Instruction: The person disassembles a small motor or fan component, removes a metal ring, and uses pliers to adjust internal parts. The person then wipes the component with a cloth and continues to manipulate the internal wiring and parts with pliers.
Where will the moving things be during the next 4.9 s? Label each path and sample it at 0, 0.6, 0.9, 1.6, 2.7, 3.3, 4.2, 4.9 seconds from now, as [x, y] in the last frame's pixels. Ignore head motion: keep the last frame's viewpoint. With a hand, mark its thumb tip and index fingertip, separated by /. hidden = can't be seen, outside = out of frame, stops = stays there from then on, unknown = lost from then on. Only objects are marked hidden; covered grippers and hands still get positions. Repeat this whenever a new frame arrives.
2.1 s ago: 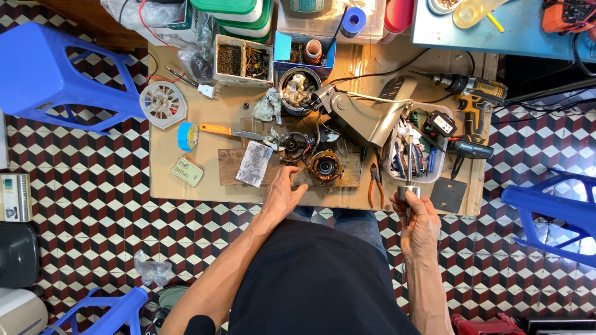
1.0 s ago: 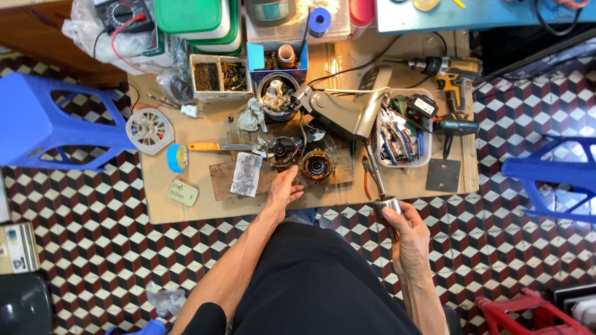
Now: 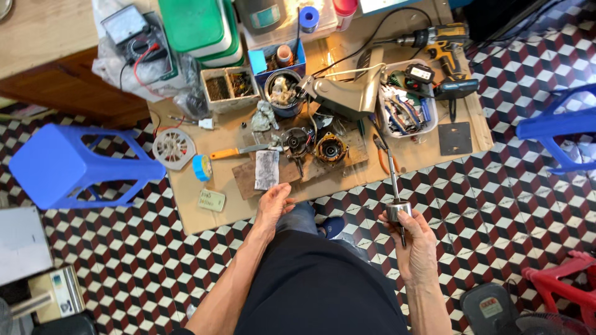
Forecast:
steel motor rotor with shaft: [399, 211] [405, 170] [426, 104] [417, 105] stops
copper-wound motor stator: [331, 149] [331, 149] [331, 149] [333, 146] [318, 157] [315, 154] [316, 155] [315, 144]
silver metal motor end cover: hidden hidden hidden hidden [362, 117] [361, 113] [356, 110] [348, 106]
left hand: [288, 185]/[291, 184] [303, 155]/[300, 148] [306, 142]/[300, 136] [361, 125]/[340, 95] [362, 125]/[338, 104] [356, 112]/[343, 107] [346, 108]/[333, 101] [334, 96]/[331, 104]
right hand: [404, 215]/[398, 210] [397, 157]/[396, 156] [416, 89]/[431, 87] [418, 98]/[433, 79] [375, 109]/[361, 109] [369, 105]/[361, 107] [363, 107]/[354, 108] [355, 100]/[347, 106]

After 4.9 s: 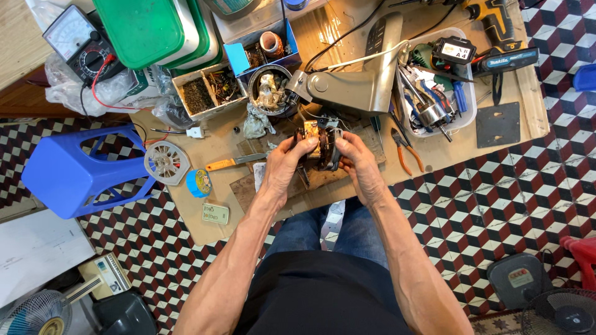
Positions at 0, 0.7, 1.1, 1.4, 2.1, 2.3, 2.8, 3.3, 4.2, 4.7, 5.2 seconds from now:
copper-wound motor stator: [311, 141] [306, 149] [311, 150] [314, 150] [309, 156] [300, 153] [293, 153] [288, 150] [305, 149] [307, 147] [320, 131]
silver metal motor end cover: [333, 145] [332, 149] [335, 150] [336, 155] [334, 156] [319, 150] [316, 151] [312, 146] [331, 149] [329, 148] [341, 139]
left hand: [311, 141]/[312, 139] [307, 153]/[304, 139] [315, 158]/[302, 138] [319, 153]/[300, 139] [309, 160]/[304, 143] [293, 156]/[301, 143] [286, 159]/[292, 139] [282, 162]/[286, 134] [302, 152]/[302, 132] [304, 149]/[303, 133] [321, 126]/[322, 133]
right hand: [341, 142]/[335, 134] [339, 143]/[331, 138] [338, 150]/[340, 142] [340, 156]/[343, 148] [350, 156]/[343, 145] [336, 152]/[325, 140] [314, 153]/[325, 137] [311, 151]/[320, 132] [333, 156]/[338, 126] [330, 153]/[336, 124] [355, 132]/[340, 122]

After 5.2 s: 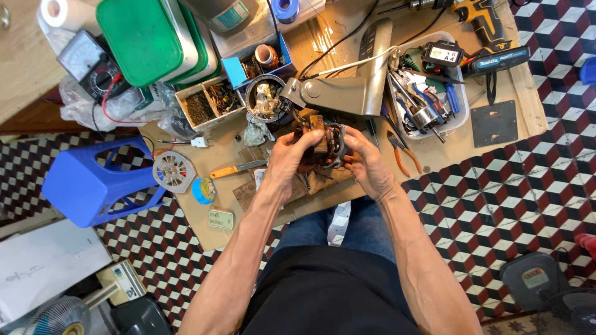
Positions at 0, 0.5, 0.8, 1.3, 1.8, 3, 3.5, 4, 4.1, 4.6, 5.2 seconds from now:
copper-wound motor stator: [317, 138] [334, 139] [339, 139] [339, 148] [327, 144] [321, 145] [320, 146] [319, 142] [321, 143] [322, 144] [315, 146]
silver metal motor end cover: [337, 144] [355, 144] [357, 145] [358, 153] [347, 144] [341, 141] [339, 140] [341, 141] [340, 141] [338, 141] [333, 141]
left hand: [317, 134]/[319, 140] [345, 122]/[337, 135] [357, 131]/[346, 133] [358, 147]/[312, 134] [335, 125]/[332, 135] [320, 127]/[324, 135] [316, 130]/[321, 138] [320, 133]/[326, 137] [321, 134]/[327, 137] [318, 132]/[324, 138] [310, 133]/[318, 141]
right hand: [349, 138]/[336, 128] [372, 139]/[352, 128] [371, 143]/[353, 132] [376, 167]/[371, 163] [341, 161]/[336, 160] [341, 156]/[342, 149] [341, 155]/[342, 149] [365, 136]/[356, 139] [355, 128]/[345, 131] [341, 126]/[328, 135] [335, 129]/[326, 128]

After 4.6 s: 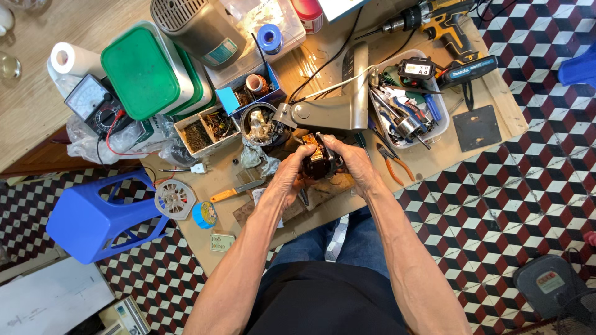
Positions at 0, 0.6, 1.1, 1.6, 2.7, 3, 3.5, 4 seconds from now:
copper-wound motor stator: [315, 158] [308, 160] [308, 159] [303, 157] stops
silver metal motor end cover: [330, 154] [325, 155] [326, 152] [321, 151] [320, 154] [320, 152] [322, 145] [326, 149]
left hand: [310, 147]/[316, 153] [302, 149]/[311, 156] [301, 153]/[305, 153] [295, 151]/[301, 152] [292, 157]/[298, 154] [290, 151]/[301, 151] [289, 147]/[300, 150] [288, 142]/[299, 150]
right hand: [330, 139]/[320, 149] [325, 142]/[317, 143] [327, 137]/[321, 142] [319, 131]/[316, 142] [318, 149]/[315, 144] [315, 148]/[318, 145] [313, 153]/[320, 139] [325, 162]/[325, 143]

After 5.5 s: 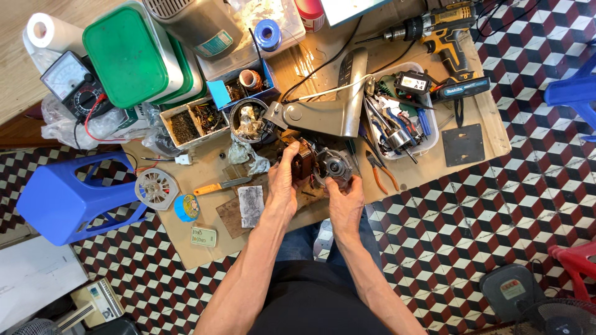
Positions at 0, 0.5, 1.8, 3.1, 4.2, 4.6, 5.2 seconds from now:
copper-wound motor stator: [301, 159] [307, 163] [265, 195] [250, 191] [282, 173] [284, 167] [305, 172]
silver metal motor end cover: [335, 168] [334, 171] [299, 168] [288, 145] [304, 128] [303, 123] [302, 133]
left hand: [294, 147]/[299, 153] [299, 145]/[305, 151] [266, 188]/[265, 171] [249, 185]/[269, 180] [276, 178]/[303, 162] [281, 176]/[305, 163] [289, 178]/[295, 178]
right hand: [328, 179]/[338, 175] [345, 168]/[351, 165] [307, 179]/[315, 170] [294, 151]/[298, 139] [308, 132]/[311, 124] [308, 129]/[307, 118] [316, 137]/[308, 121]

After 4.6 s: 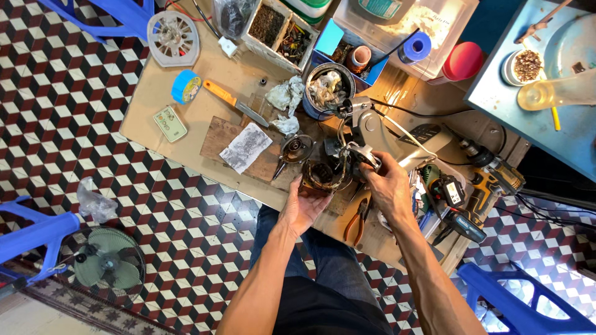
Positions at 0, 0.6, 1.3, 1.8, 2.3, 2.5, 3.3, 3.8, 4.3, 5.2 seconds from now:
copper-wound motor stator: [322, 176] [335, 198] stops
silver metal motor end cover: [362, 157] [351, 161] [351, 166] [344, 177] [339, 189] [336, 188] [335, 195] [334, 194] [335, 189] [333, 195]
left hand: [300, 171]/[322, 178] [301, 177]/[301, 179] [342, 171]/[353, 151] [331, 180]/[347, 161] [320, 210]/[345, 195] [321, 214]/[346, 208] [320, 188]/[324, 178] [326, 189]/[324, 174] [328, 177]/[330, 173] [325, 188]/[331, 171]
right hand: [363, 166]/[368, 156] [359, 176]/[364, 157] [367, 179]/[378, 159] [357, 201]/[359, 194] [358, 189]/[360, 183] [347, 191]/[353, 184] [357, 199]/[356, 188] [358, 199]/[358, 188] [361, 204]/[358, 190] [351, 204]/[354, 194]

